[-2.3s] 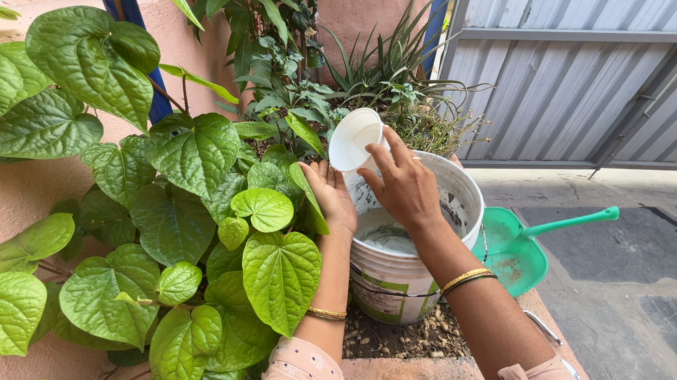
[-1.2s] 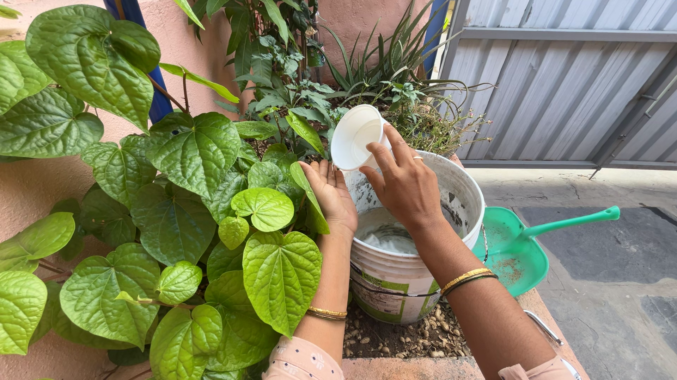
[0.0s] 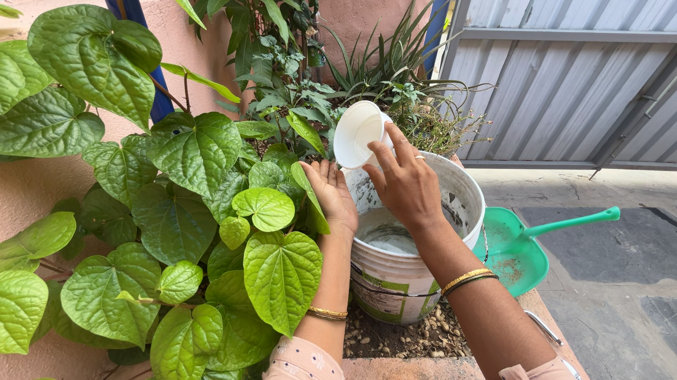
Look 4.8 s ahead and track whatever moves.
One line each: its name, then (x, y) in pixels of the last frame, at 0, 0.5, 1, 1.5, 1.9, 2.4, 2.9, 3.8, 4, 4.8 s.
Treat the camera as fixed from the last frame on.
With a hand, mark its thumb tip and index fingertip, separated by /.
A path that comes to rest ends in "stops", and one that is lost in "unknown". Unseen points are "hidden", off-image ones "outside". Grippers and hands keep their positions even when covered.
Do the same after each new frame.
right hand: (366, 168)/(373, 144) (366, 167)/(374, 143) (367, 167)/(373, 143) (367, 166)/(373, 143) (366, 166)/(373, 143) (366, 166)/(372, 144) (366, 166)/(371, 145) (365, 166)/(369, 145) (364, 167)/(368, 145) (359, 172)/(362, 151)

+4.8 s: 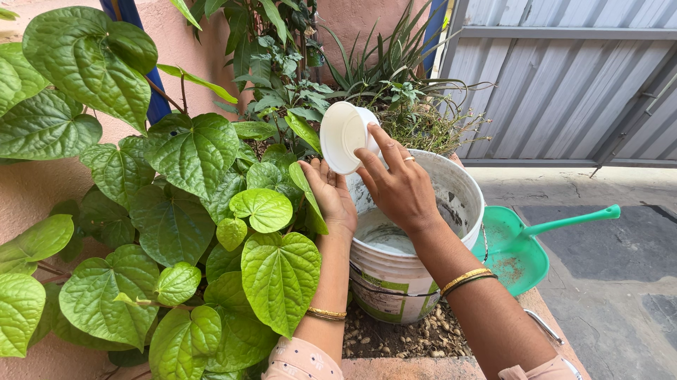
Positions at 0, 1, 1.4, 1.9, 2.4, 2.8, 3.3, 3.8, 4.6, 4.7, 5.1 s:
small white plastic cup: (348, 137) (347, 137) (345, 138) (343, 138) (345, 138) (344, 138) (343, 134) (360, 129) (397, 239) (397, 241) (381, 201)
left hand: (298, 165)/(317, 158) (300, 163)/(317, 155) (310, 159)/(324, 146) (325, 160)/(326, 146) (322, 160)/(328, 146) (321, 158)/(328, 146) (322, 157)/(331, 145) (324, 159)/(331, 151) stops
right hand: (359, 172)/(361, 152) (360, 172)/(359, 151) (359, 171)/(358, 152) (360, 172)/(357, 152) (349, 180)/(356, 152) (353, 175)/(354, 156) (355, 175)/(353, 154) (370, 167)/(366, 140) (413, 235)/(404, 226) (413, 229)/(402, 223) (408, 190)/(409, 181)

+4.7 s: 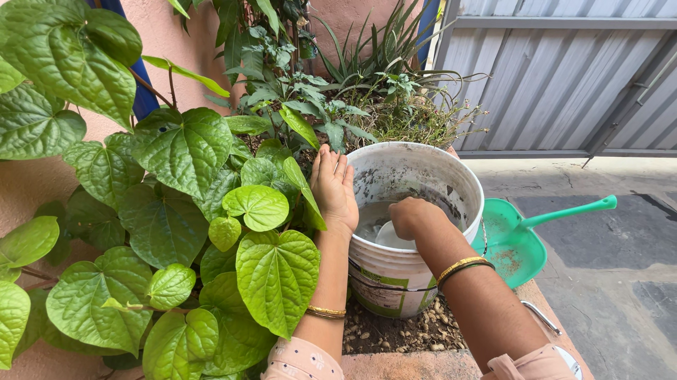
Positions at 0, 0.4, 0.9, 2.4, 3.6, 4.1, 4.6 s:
small white plastic cup: (392, 236) (376, 196) (376, 171) (355, 144) (342, 162) stops
left hand: (321, 153)/(325, 146) (323, 154)/(325, 146) (340, 153)/(336, 145) (303, 161)/(307, 153) (298, 167)/(306, 158) stops
right hand: (409, 224)/(398, 218) (403, 185)/(404, 176) (409, 160)/(410, 149) (346, 174)/(376, 151) (339, 196)/(361, 161) stops

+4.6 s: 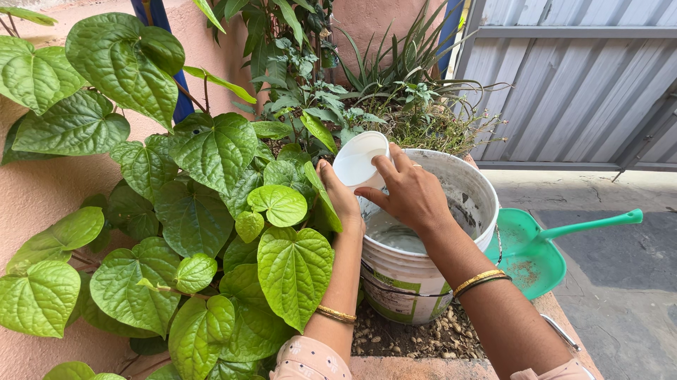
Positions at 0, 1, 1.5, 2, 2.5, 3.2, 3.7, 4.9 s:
small white plastic cup: (362, 160) (362, 156) (363, 154) (365, 152) (368, 145) (366, 145) stops
left hand: (320, 165)/(328, 156) (322, 162)/(333, 155) (324, 162)/(336, 154) (326, 161)/(333, 154) (327, 167)/(326, 154) (339, 164)/(334, 155) stops
right hand: (359, 195)/(378, 161) (358, 191)/(377, 155) (360, 189)/(378, 152) (359, 186)/(379, 147) (362, 179)/(385, 145) (362, 180)/(382, 144) stops

